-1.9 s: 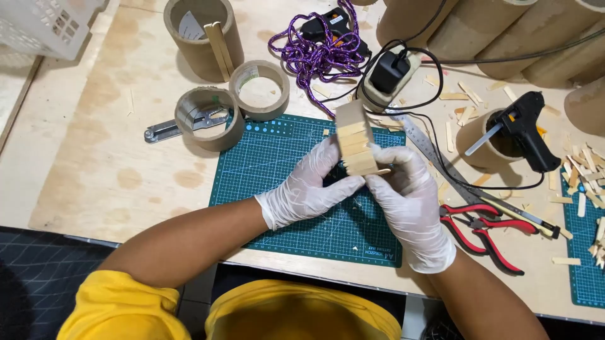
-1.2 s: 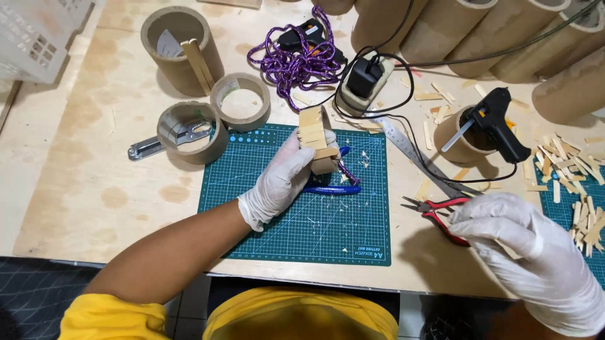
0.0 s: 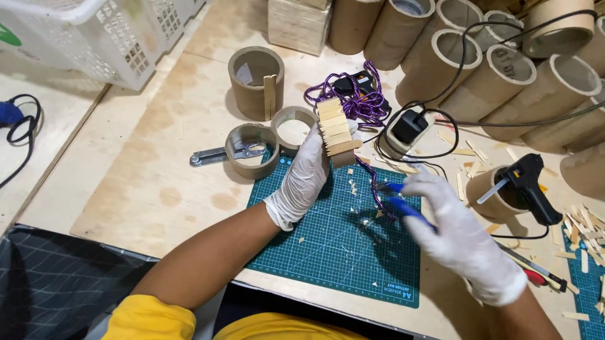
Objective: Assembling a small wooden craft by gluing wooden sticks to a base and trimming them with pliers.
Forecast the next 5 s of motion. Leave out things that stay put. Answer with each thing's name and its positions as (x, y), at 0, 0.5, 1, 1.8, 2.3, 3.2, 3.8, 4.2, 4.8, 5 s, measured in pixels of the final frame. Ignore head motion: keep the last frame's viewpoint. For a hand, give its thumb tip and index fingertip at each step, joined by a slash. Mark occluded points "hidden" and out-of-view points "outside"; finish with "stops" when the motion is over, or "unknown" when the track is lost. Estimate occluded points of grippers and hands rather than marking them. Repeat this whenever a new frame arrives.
cardboard ring covered with wooden sticks: (337, 131) (356, 153) (361, 153) (365, 157) (364, 160) (358, 164) stops
left hand: (318, 122)/(340, 110) (364, 173)/(365, 136) (368, 178)/(371, 150) (376, 185)/(375, 157) (376, 187)/(375, 164) (381, 184)/(375, 163) (379, 191)/(369, 163) (379, 189)/(373, 168) stops
right hand: (407, 216)/(402, 191) (405, 215)/(401, 178) (401, 216)/(398, 179) (398, 213)/(392, 181) (388, 216)/(392, 189) (381, 205)/(389, 203) (381, 209)/(387, 187) (372, 200)/(386, 210) (380, 212)/(385, 189) (384, 210)/(386, 182)

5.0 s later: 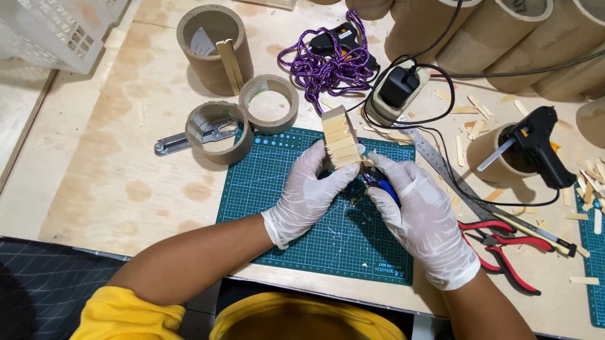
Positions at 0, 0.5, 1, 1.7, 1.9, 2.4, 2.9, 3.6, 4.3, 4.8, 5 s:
cardboard ring covered with wooden sticks: (341, 138) (338, 135) (339, 135) (342, 140) (343, 143) (340, 137) (345, 142) (349, 144) (349, 146) (344, 178) (346, 187)
blue-handled cutting pliers: (380, 183) (377, 182) (376, 181) (380, 187) (383, 187) (381, 184) (383, 188) (391, 189) (366, 212) (373, 212) (373, 212)
left hand: (364, 167)/(358, 140) (361, 160)/(354, 134) (361, 161)/(353, 133) (363, 168)/(359, 144) (362, 169)/(358, 146) (362, 164)/(355, 138) (368, 173)/(358, 144) (367, 172)/(362, 144) (360, 187)/(357, 156) (329, 192)/(345, 167) (333, 202)/(350, 174)
right hand: (372, 189)/(373, 157) (373, 191)/(371, 154) (374, 192)/(371, 153) (363, 193)/(378, 179) (369, 185)/(383, 191) (366, 189)/(377, 170) (366, 188)/(380, 176) (372, 183)/(379, 185) (350, 231)/(356, 199) (400, 198)/(410, 159) (376, 199)/(380, 160)

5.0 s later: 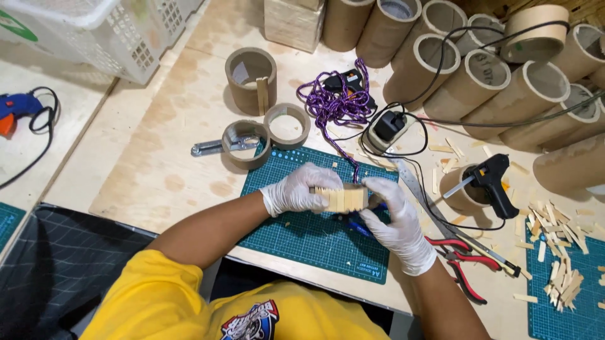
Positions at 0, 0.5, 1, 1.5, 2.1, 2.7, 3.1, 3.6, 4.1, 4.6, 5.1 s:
cardboard ring covered with wooden sticks: (340, 198) (355, 213) (322, 192) (317, 187) (312, 196) stops
blue-handled cutting pliers: (359, 225) (359, 225) (359, 225) (359, 225) (359, 225) (359, 225) (359, 225) (363, 217) (527, 146) (490, 182) (502, 187)
short wooden stick piece: hidden hidden hidden hidden hidden hidden hidden hidden hidden (427, 120) (446, 153)
left hand: (330, 207)/(345, 188) (345, 233)/(340, 222) (331, 226)/(315, 208) (328, 220)/(315, 203) (318, 173)/(332, 170) (342, 130)/(335, 132) (346, 139)/(338, 139) (345, 136)/(339, 137) (341, 134)/(337, 133) (424, 108)/(433, 89) (413, 149)/(428, 153)
right hand: (361, 208)/(368, 179) (382, 208)/(384, 196) (412, 281)/(413, 277) (426, 251)/(430, 264) (431, 277)/(433, 281) (429, 283)/(419, 276) (384, 244)/(379, 222) (376, 236)/(361, 203) (525, 176)/(514, 119) (475, 216)/(448, 158) (493, 232)/(443, 155)

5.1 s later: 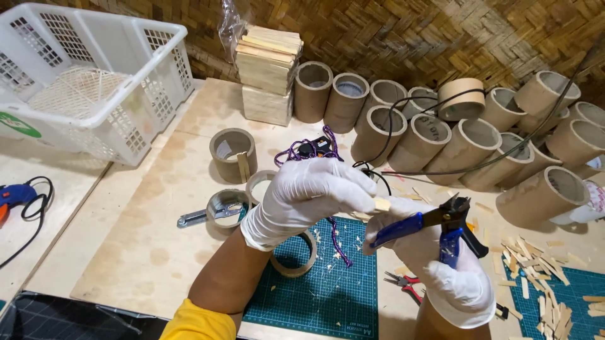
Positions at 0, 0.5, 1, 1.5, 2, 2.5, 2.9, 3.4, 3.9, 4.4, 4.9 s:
blue-handled cutting pliers: (435, 227) (415, 228) (380, 215) (374, 212) (377, 209) (375, 203) (374, 204) (374, 206) (373, 201) (367, 194) (368, 197)
short wooden stick piece: (379, 204) (370, 195) (345, 175) (343, 173) (347, 174) (346, 171) (346, 172) (346, 171) (345, 169) (340, 163) (339, 163)
left hand: (353, 204)/(366, 206) (357, 188)/(371, 190) (331, 162)/(341, 165) (330, 162)/(337, 167) (336, 163)/(340, 168) (336, 162)/(338, 164) (334, 163)/(338, 165) (335, 161)/(342, 163) (334, 161)/(340, 166) (328, 154)/(334, 155) (327, 150)/(331, 157)
right hand: (429, 267)/(385, 205) (409, 257)/(379, 210) (370, 227)/(369, 188) (365, 225)/(364, 187) (366, 218)/(361, 178) (366, 209)/(360, 173) (361, 214)/(360, 178) (364, 216)/(362, 184) (364, 211)/(365, 186) (357, 202)/(362, 184) (359, 202)/(361, 185)

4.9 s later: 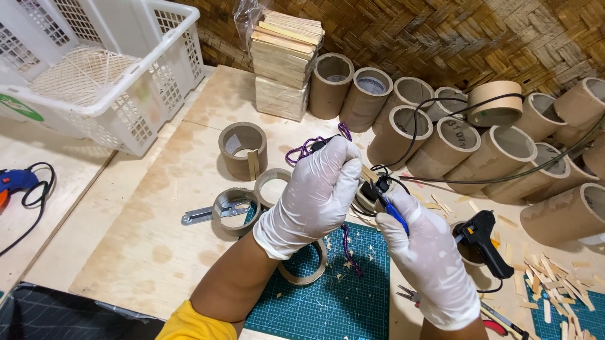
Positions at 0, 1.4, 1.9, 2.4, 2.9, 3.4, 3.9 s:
blue-handled cutting pliers: (391, 209) (389, 229) (392, 234) (392, 236) (392, 238) (385, 221) (389, 216)
short wooden stick piece: (369, 175) (362, 204) (359, 203) (364, 211) (364, 212) (363, 197) (347, 163)
left hand: (356, 160)/(359, 167) (359, 185)/(358, 194) (355, 183)/(351, 192) (363, 193)/(358, 202) (366, 194)/(360, 202) (364, 183)/(360, 189) (341, 144)/(347, 145)
right hand: (382, 215)/(383, 194) (381, 242)/(376, 211) (385, 246)/(376, 213) (382, 250)/(376, 213) (379, 250)/(375, 216) (368, 227)/(376, 213) (366, 220)/(379, 207)

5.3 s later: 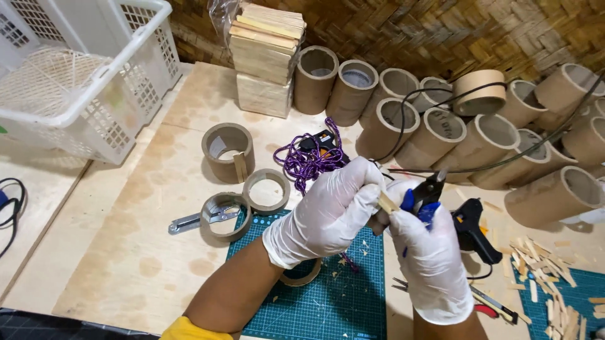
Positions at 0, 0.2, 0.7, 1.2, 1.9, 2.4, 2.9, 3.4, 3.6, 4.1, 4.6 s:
blue-handled cutting pliers: (423, 200) (420, 220) (406, 220) (398, 232) (395, 233) (394, 239) (393, 240) (393, 243) (393, 242) (382, 222) (376, 199)
short wooden stick piece: (386, 202) (385, 200) (367, 195) (363, 201) (365, 207) (364, 212) (363, 215) (362, 217) (362, 215) (356, 200) (355, 184)
left hand: (379, 190)/(383, 199) (382, 180)/(382, 198) (360, 173)/(367, 184) (362, 180)/(359, 195) (364, 187)/(358, 198) (363, 194)/(356, 204) (366, 196)/(357, 203) (367, 199)/(356, 206) (366, 198)/(357, 205) (359, 182)/(355, 197) (353, 163)/(363, 168)
right hand: (390, 211)/(385, 212) (387, 208)/(394, 203) (386, 224)/(384, 197) (385, 242)/(377, 208) (384, 244)/(375, 211) (383, 249)/(370, 212) (384, 252)/(369, 216) (383, 255)/(367, 219) (380, 253)/(369, 219) (368, 236)/(371, 207) (359, 202)/(372, 195)

